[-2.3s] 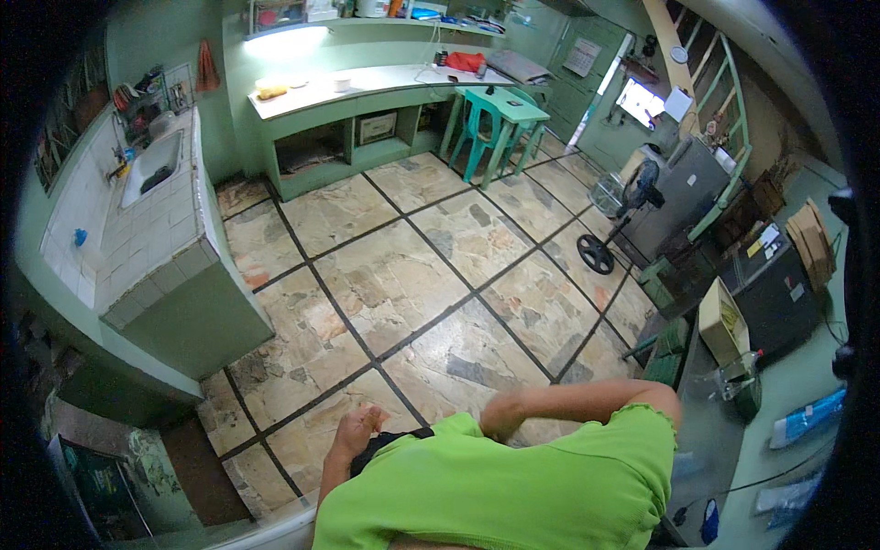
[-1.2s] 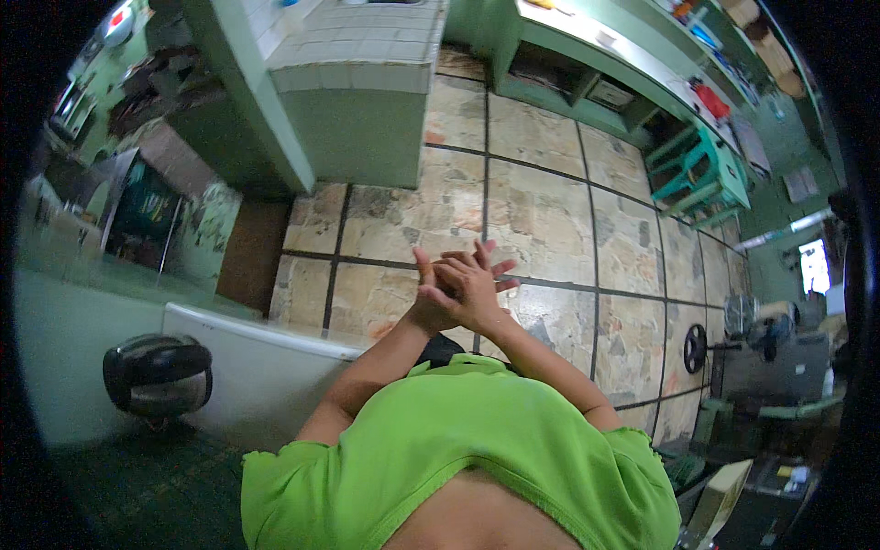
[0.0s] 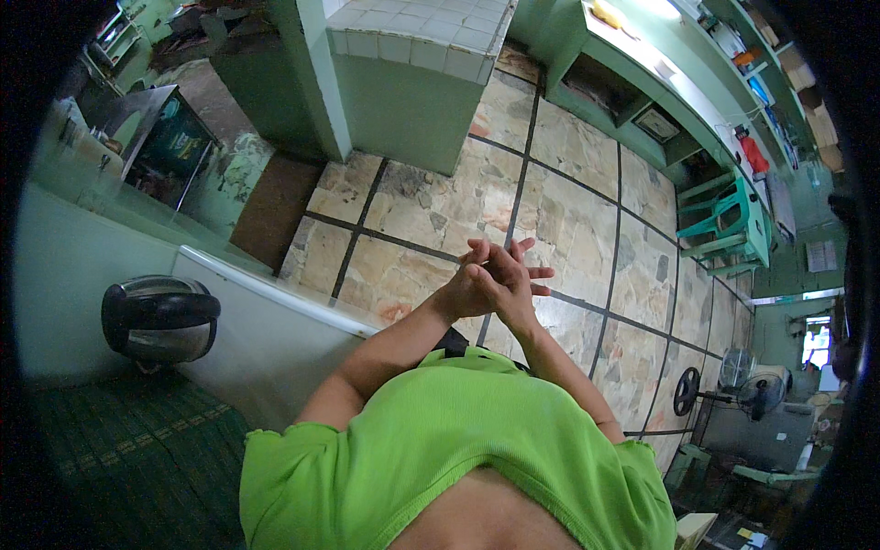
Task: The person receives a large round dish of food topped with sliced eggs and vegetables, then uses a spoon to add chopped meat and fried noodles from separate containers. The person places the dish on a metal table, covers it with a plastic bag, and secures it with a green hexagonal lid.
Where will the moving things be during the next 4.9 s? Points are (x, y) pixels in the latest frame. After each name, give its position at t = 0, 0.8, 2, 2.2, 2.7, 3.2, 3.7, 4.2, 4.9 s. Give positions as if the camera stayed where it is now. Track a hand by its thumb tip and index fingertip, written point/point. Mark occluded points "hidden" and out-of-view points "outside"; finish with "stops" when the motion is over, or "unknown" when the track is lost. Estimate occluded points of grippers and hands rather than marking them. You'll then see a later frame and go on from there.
left hand: (470, 234)/(539, 250) (464, 258)/(525, 236) (481, 273)/(521, 224) (478, 269)/(523, 225) (506, 255)/(541, 261) (505, 269)/(516, 260) (452, 80)/(467, 94) (368, 37)/(387, 40) (282, 86)/(281, 91)
right hand: (473, 267)/(472, 247) (469, 274)/(469, 248) (506, 275)/(499, 277) (507, 273)/(500, 274) (510, 277)/(512, 275) (517, 264)/(512, 252) (524, 66)/(504, 72) (557, 141)/(555, 146) outside/(383, 7)

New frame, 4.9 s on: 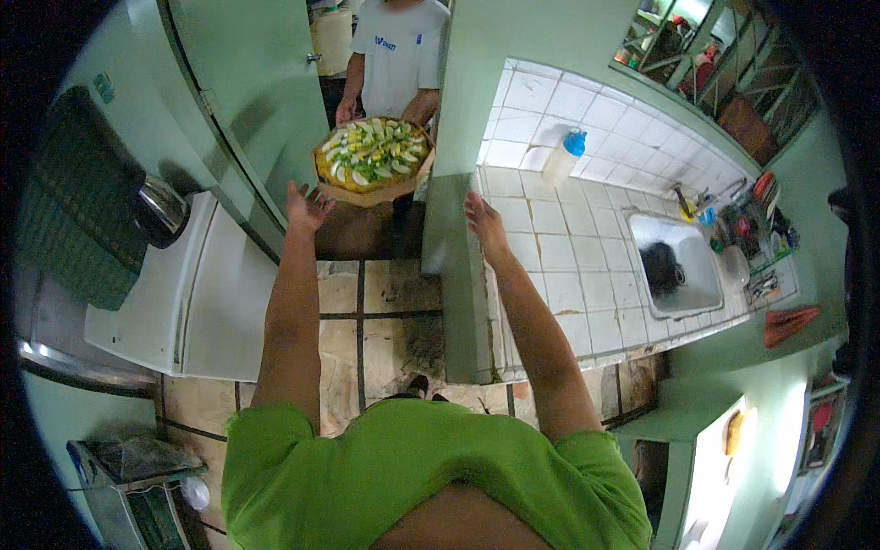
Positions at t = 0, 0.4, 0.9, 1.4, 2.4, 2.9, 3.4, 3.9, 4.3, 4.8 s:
octagonal tray of noodles topped with sliced eggs: (373, 157) (384, 180) (492, 226) (661, 411) (711, 430) stops
round white tub of shrimp: (697, 527) (697, 527) (697, 527) (697, 527) (697, 527) (717, 475) (714, 458) stops
round white plastic lid: hidden hidden hidden (750, 463) (750, 463) (712, 475) (709, 456) (705, 455) stops
metal tongs: hidden hidden hidden hidden (728, 429) (728, 429) (728, 429) (728, 429) (729, 428) (733, 456)
left hand: (290, 184)/(308, 183) (315, 182)/(333, 179) (423, 213)/(430, 210) (669, 407)/(653, 397) (728, 415)/(725, 415) (746, 425)/(746, 423) (728, 451)/(717, 461) (742, 441)/(738, 448) (729, 415)/(727, 422) (690, 430)/(686, 433)
right hand: (475, 197)/(467, 200) (451, 149)/(441, 159) (589, 237)/(567, 232) (698, 433)/(690, 425) (722, 450)/(720, 447) (725, 472)/(728, 472) (728, 464)/(729, 464) (724, 466)/(722, 465) (733, 434)/(733, 435) (736, 462)/(736, 461)

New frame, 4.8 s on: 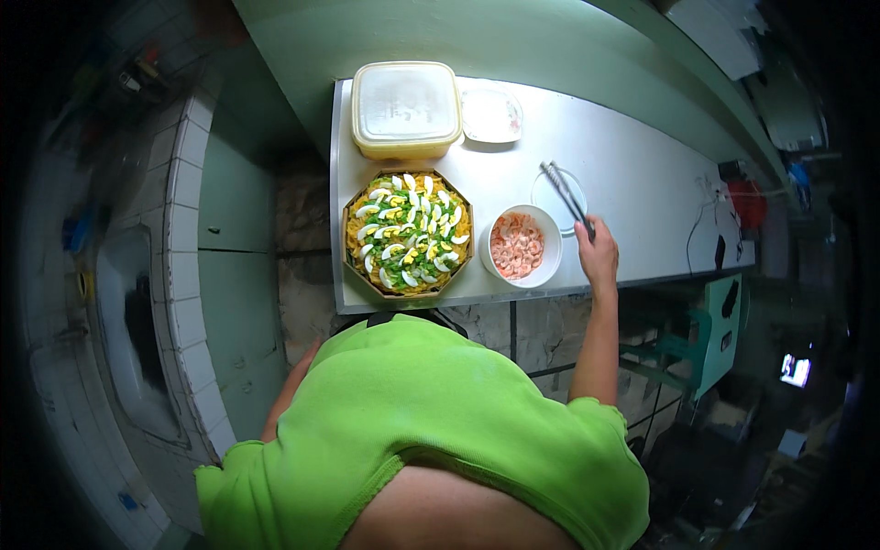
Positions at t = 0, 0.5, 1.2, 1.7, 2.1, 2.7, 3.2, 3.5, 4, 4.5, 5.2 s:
metal tongs: (568, 198) (519, 257) (463, 220) (548, 252) (550, 252) (543, 253) (439, 207) (421, 214) (536, 258) (532, 269) (527, 264)
left hand: (325, 345)/(324, 354) (252, 251)/(266, 252) (276, 290)/(280, 291) (292, 290)/(294, 291) (292, 288)/(295, 290) (287, 287)/(290, 289) (288, 293)/(291, 294) (285, 302)/(287, 303) (292, 293)/(296, 298) (301, 286)/(304, 291) (299, 288)/(302, 291)
right hand: (578, 225)/(583, 217) (528, 283)/(538, 281) (480, 245)/(486, 248) (556, 275)/(562, 277) (555, 276)/(563, 276) (550, 279)/(556, 282) (455, 239)/(460, 225) (428, 238)/(433, 225) (550, 280)/(556, 279) (546, 297)/(548, 295) (539, 289)/(543, 289)

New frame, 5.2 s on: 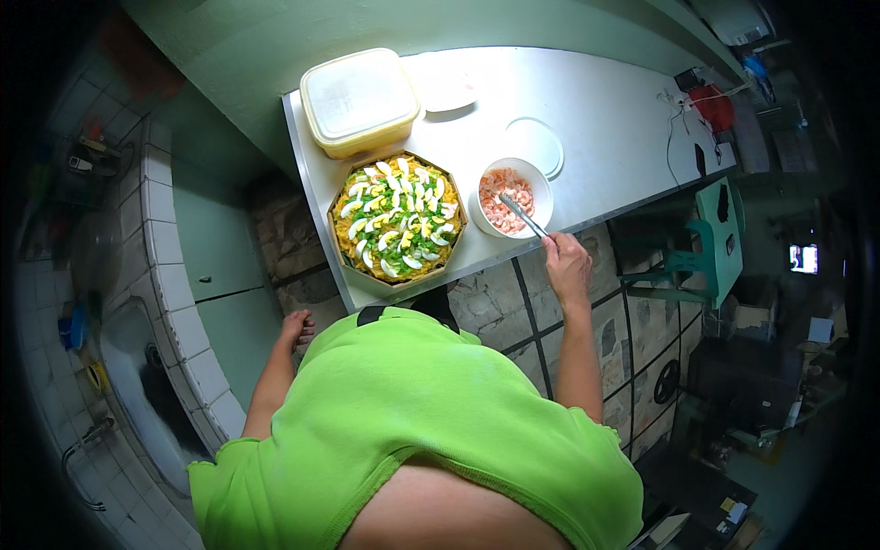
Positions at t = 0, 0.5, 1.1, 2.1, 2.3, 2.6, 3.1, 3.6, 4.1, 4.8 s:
metal tongs: (525, 217) (524, 221) (367, 222) (386, 263) (414, 237) (531, 210) (513, 206) (436, 275) (499, 219) (539, 211)
left hand: (306, 310)/(310, 312) (303, 312)/(307, 315) (300, 322)/(304, 325) (304, 330)/(308, 332) (306, 323)/(309, 327) (309, 314)/(309, 326) (310, 307)/(309, 320) (308, 316)/(305, 328) stops
right hand: (546, 237)/(549, 236) (542, 241)/(548, 238) (401, 238)/(402, 225) (416, 267)/(422, 264) (456, 252)/(459, 249) (555, 229)/(559, 226) (533, 226)/(540, 225) (474, 276)/(476, 284) (525, 243)/(525, 242) (564, 228)/(566, 226)

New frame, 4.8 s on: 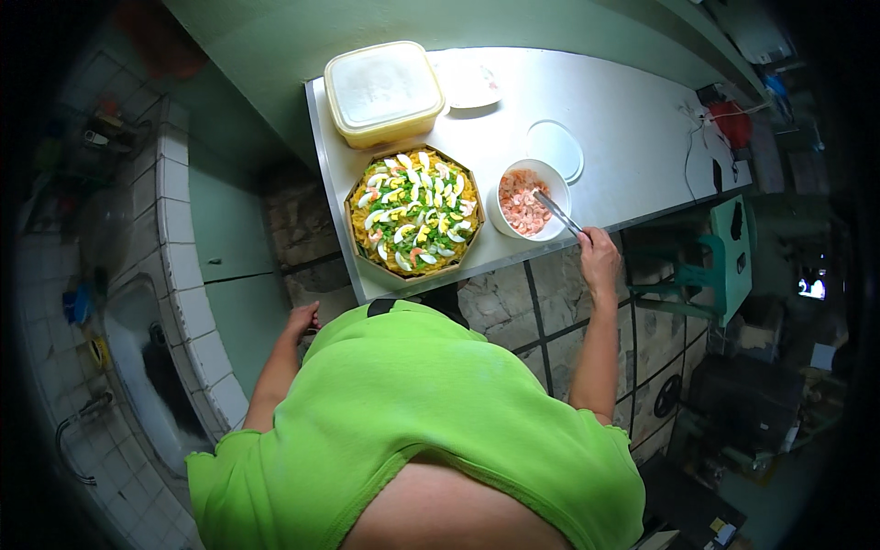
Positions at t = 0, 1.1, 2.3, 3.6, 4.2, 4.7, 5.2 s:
metal tongs: (558, 213) (565, 218) (524, 201) (461, 191) (542, 189) (441, 244) (558, 197)
right hand: (582, 232)/(584, 230) (582, 232)/(585, 236) (542, 232)/(546, 223) (493, 222)/(493, 218) (560, 209)/(565, 205) (472, 263)/(472, 249) (570, 226)/(572, 219)

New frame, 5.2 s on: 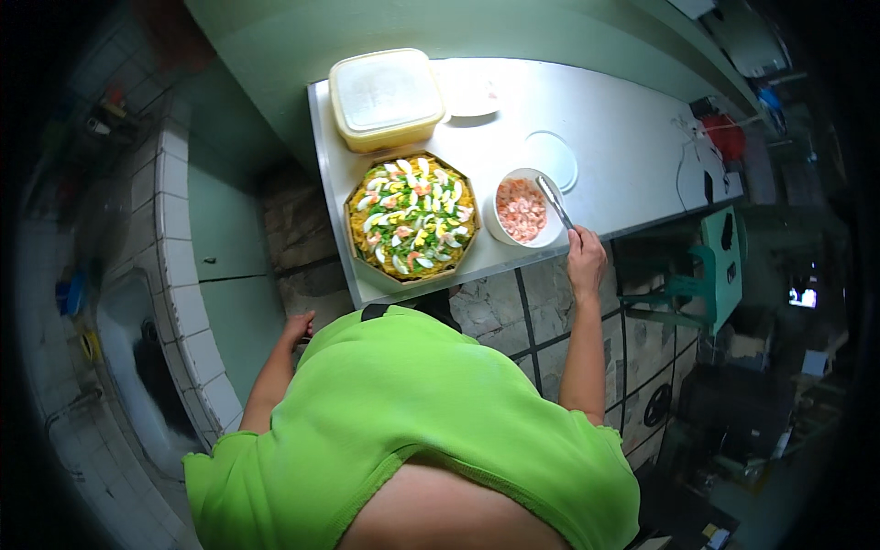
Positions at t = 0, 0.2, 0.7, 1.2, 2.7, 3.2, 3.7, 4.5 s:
metal tongs: (555, 203) (556, 208) (479, 236) (518, 210) (531, 202) (535, 221) (549, 233) (579, 152)
right hand: (567, 232)/(569, 225) (571, 226)/(574, 227) (519, 251)/(518, 247) (548, 236)/(547, 233) (553, 231)/(552, 232) (558, 244)/(562, 236) (571, 251)/(571, 248) (568, 186)/(571, 195)

